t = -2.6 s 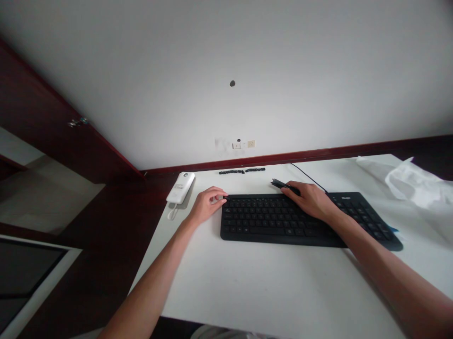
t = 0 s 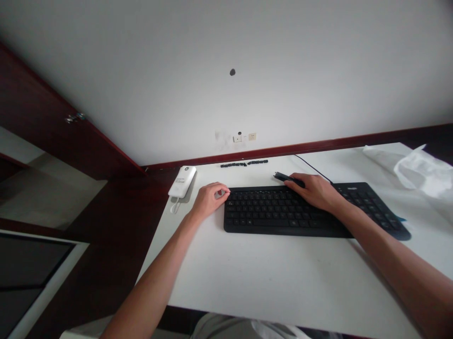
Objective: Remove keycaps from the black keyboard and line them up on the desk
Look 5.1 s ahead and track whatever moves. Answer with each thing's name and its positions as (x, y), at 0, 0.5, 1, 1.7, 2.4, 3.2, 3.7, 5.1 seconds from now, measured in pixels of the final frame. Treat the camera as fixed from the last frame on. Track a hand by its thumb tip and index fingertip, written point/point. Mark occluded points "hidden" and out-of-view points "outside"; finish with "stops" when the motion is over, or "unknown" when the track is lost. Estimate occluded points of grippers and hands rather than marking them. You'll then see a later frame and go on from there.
black utility knife: (289, 180) (289, 179) (289, 179) (289, 179) (289, 179) (278, 178) (230, 177) (225, 180)
left hand: (228, 193)/(230, 195) (227, 193)/(230, 195) (229, 193)/(233, 193) (230, 192)/(234, 194) (229, 193)/(233, 192) (223, 185)/(227, 187) (220, 183)/(225, 188) (219, 188)/(224, 187)
right hand: (287, 181)/(289, 184) (287, 181)/(288, 184) (287, 182)/(289, 184) (287, 181)/(289, 184) (287, 182)/(289, 185) (276, 164)/(269, 167) (224, 156)/(233, 163) (212, 175)/(224, 187)

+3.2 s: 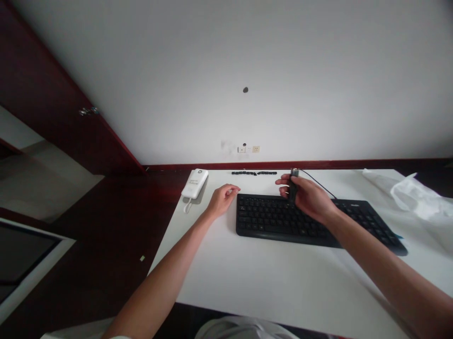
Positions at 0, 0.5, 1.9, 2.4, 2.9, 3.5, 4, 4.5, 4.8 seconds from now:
black utility knife: (293, 187) (250, 182) (243, 184) (244, 183) (245, 184) (244, 184) (244, 185) (245, 182) (255, 179)
left hand: (238, 189)/(240, 192) (235, 187)/(238, 192) (233, 192)/(237, 192) (234, 194)/(237, 194) (239, 199)/(238, 197) stops
right hand: (292, 175)/(285, 177) (246, 163)/(253, 170) (231, 179)/(241, 191) (232, 178)/(243, 190) (233, 178)/(242, 190) (234, 179)/(242, 191) (233, 181)/(240, 193) (234, 178)/(243, 189) (244, 171)/(250, 184)

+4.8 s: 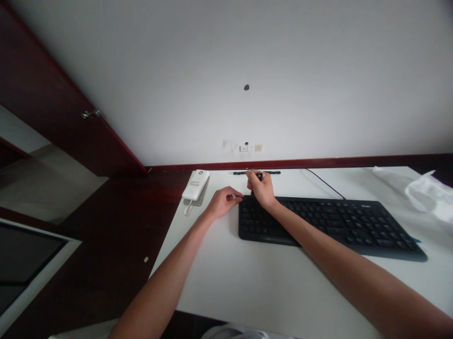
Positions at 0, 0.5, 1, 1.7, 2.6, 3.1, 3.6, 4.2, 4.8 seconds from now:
black utility knife: (258, 180) (269, 168) (235, 229) (211, 292) (210, 289) (209, 289) (210, 288) (210, 288) (210, 282)
small black keycap: (244, 197) hidden hidden hidden hidden (235, 173) (236, 173) (237, 173) (261, 181)
right hand: (246, 172)/(253, 186) (255, 160)/(265, 176) (223, 239)/(237, 248) (207, 305)/(210, 291) (205, 303)/(209, 288) (206, 300)/(210, 288) (205, 299)/(211, 287) (206, 299)/(212, 287) (208, 291)/(211, 280)

